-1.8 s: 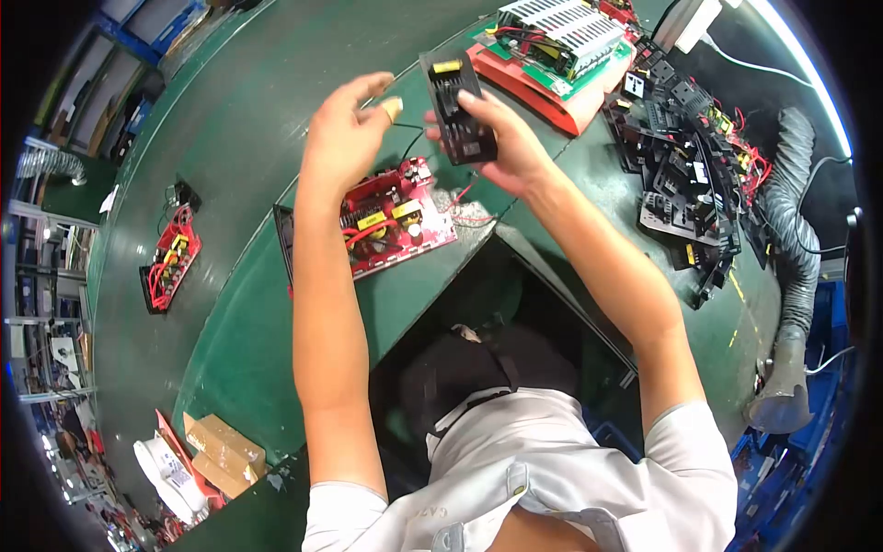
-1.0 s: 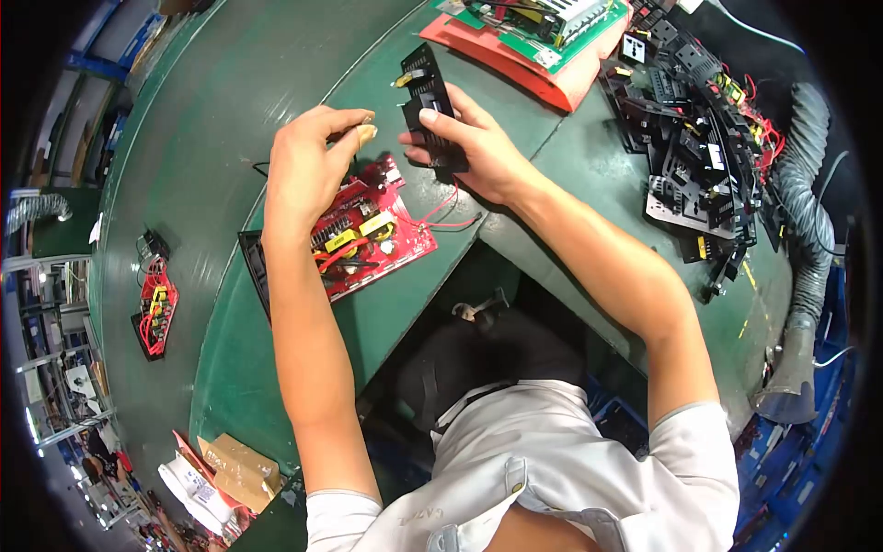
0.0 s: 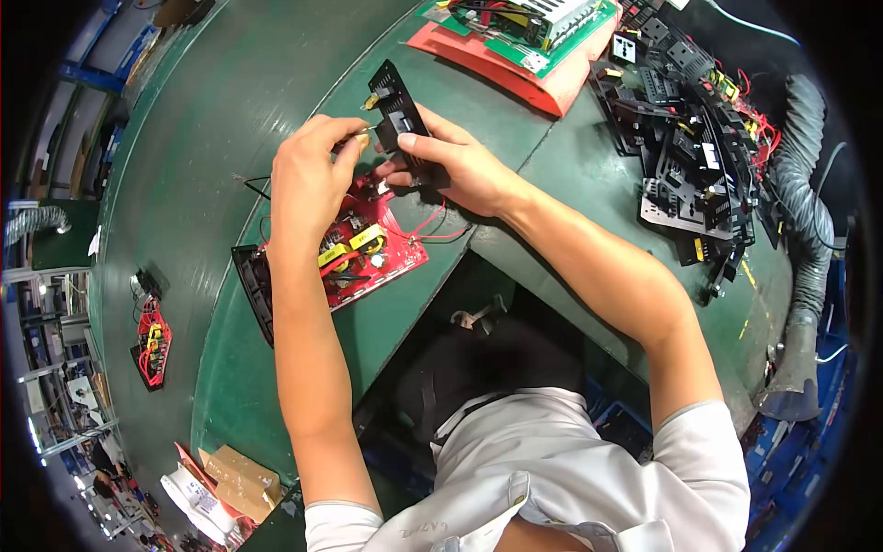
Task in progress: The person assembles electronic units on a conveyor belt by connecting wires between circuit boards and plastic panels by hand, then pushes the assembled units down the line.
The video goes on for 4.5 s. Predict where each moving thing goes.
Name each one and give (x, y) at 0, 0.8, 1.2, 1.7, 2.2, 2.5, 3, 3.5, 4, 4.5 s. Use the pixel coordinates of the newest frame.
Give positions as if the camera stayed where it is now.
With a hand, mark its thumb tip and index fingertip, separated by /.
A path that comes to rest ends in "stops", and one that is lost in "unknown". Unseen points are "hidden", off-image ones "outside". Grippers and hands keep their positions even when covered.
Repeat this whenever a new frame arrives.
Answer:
black plastic socket panel: (403, 121) (403, 128) (394, 136) (394, 124) (397, 121) (395, 118) (389, 126) (384, 137) (378, 149) (379, 149)
left hand: (358, 141)/(357, 126) (353, 149)/(355, 135) (358, 148)/(359, 136) (296, 147)/(298, 133) (315, 117)/(304, 94) (300, 118)/(291, 106) (315, 113)/(318, 99) (337, 147)/(342, 137) (337, 149)/(331, 145) (330, 149)/(319, 129)
right hand: (403, 135)/(384, 118) (401, 142)/(382, 132) (386, 161)/(380, 111) (390, 156)/(386, 102) (394, 149)/(393, 99) (398, 143)/(391, 101) (391, 154)/(382, 105) (390, 164)/(375, 118) (379, 174)/(365, 121) (383, 172)/(370, 131)

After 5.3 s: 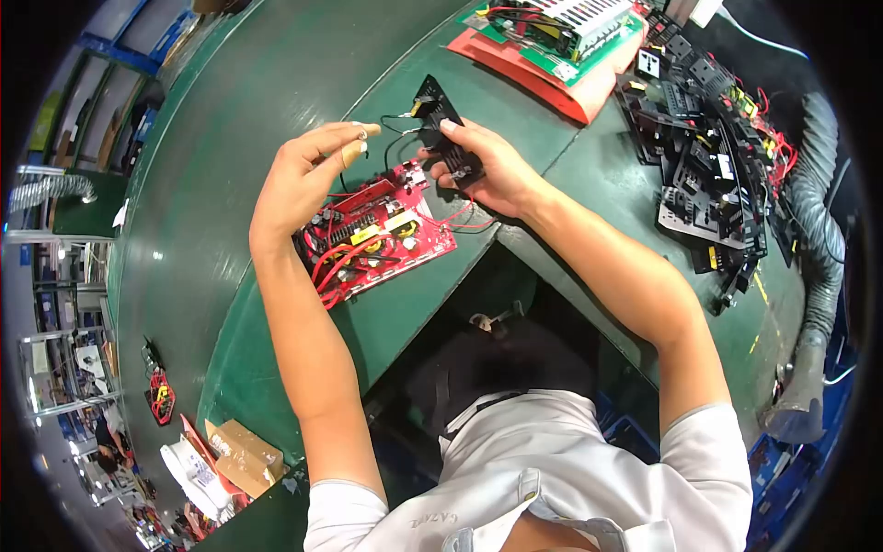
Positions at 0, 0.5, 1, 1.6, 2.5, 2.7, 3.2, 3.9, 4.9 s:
black plastic socket panel: (446, 131) (447, 131) (447, 129) (429, 120) (434, 126) (431, 125) (430, 130) (428, 129) (435, 138)
left hand: (359, 148)/(368, 130) (406, 157)/(410, 145) (418, 153)/(417, 143) (411, 158)/(411, 142) (386, 125)/(388, 111) (390, 121)/(390, 113) (385, 119)/(389, 105) (387, 121)/(387, 112) (333, 169)/(331, 157)
right hand: (447, 123)/(434, 130) (448, 122)/(434, 129) (447, 128)/(430, 124) (437, 129)/(421, 125) (437, 134)/(425, 101) (433, 139)/(425, 98) (424, 151)/(421, 93) (424, 155)/(425, 96) (427, 165)/(431, 94)

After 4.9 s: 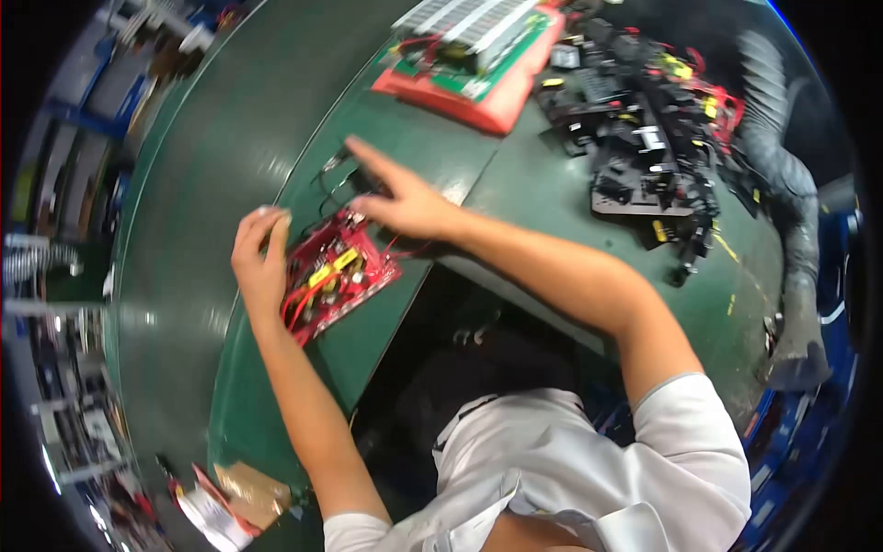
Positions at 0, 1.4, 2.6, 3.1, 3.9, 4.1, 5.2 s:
left hand: (283, 222)/(281, 212) (361, 232)/(364, 220) (367, 248)/(362, 238) (335, 228)/(335, 213) (366, 244)/(368, 229) (374, 241)/(373, 220) (376, 235)/(376, 220)
right hand: (358, 205)/(353, 140) (380, 254)/(370, 195) (380, 245)/(380, 231) (381, 229)/(378, 231) (391, 222)/(397, 225) (386, 215)/(398, 223) (388, 222)/(396, 223)

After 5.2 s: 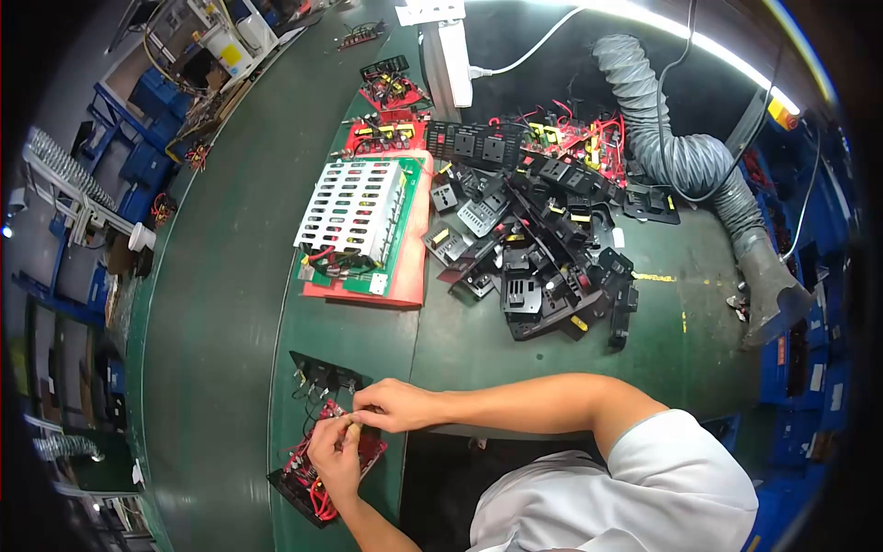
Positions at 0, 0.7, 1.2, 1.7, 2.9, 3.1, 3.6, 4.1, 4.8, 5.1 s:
right hand: (358, 420)/(364, 415) (356, 417)/(365, 414) (354, 419)/(360, 415) (353, 420)/(358, 416) outside outside outside outside outside outside

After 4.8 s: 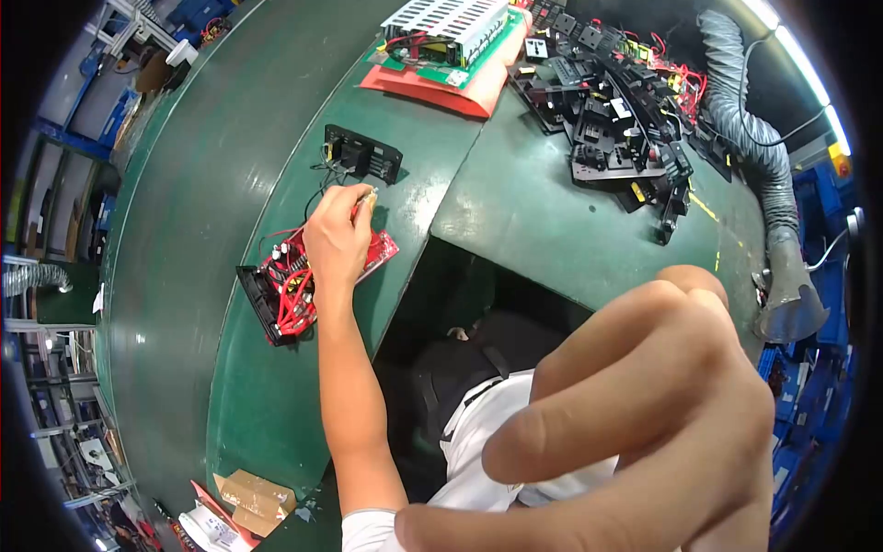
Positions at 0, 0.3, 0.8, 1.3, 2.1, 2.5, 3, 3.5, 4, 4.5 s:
right hand: (530, 534)/(513, 495) (475, 492)/(457, 437) (508, 486)/(473, 459) (518, 469)/(498, 458) (447, 360)/(437, 359) (468, 496)/(401, 513) (559, 234)/(542, 207) (567, 239)/(554, 221) (490, 237)/(477, 227) (376, 507)/(386, 482)

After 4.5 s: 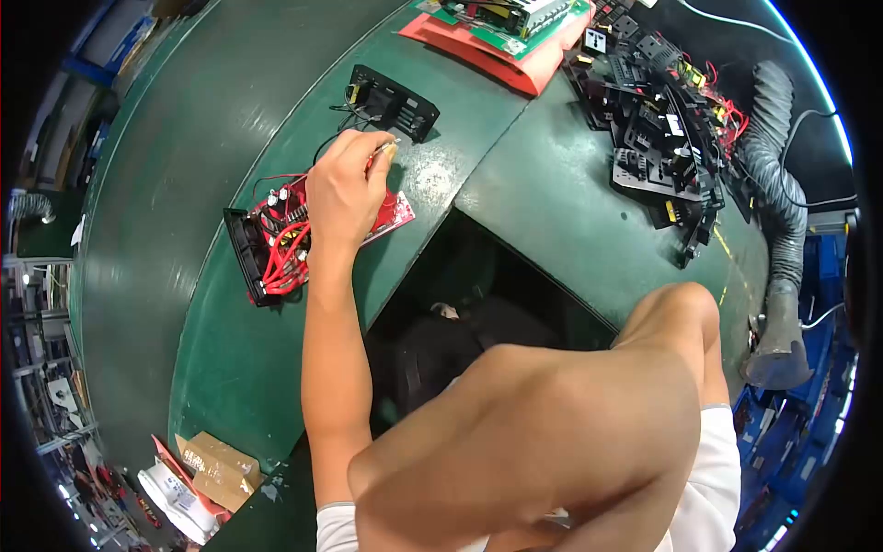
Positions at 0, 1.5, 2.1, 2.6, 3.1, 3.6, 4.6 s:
right hand: outside/(435, 536) (416, 145)/(420, 124) (416, 142)/(405, 120) (417, 143)/(406, 119) stops

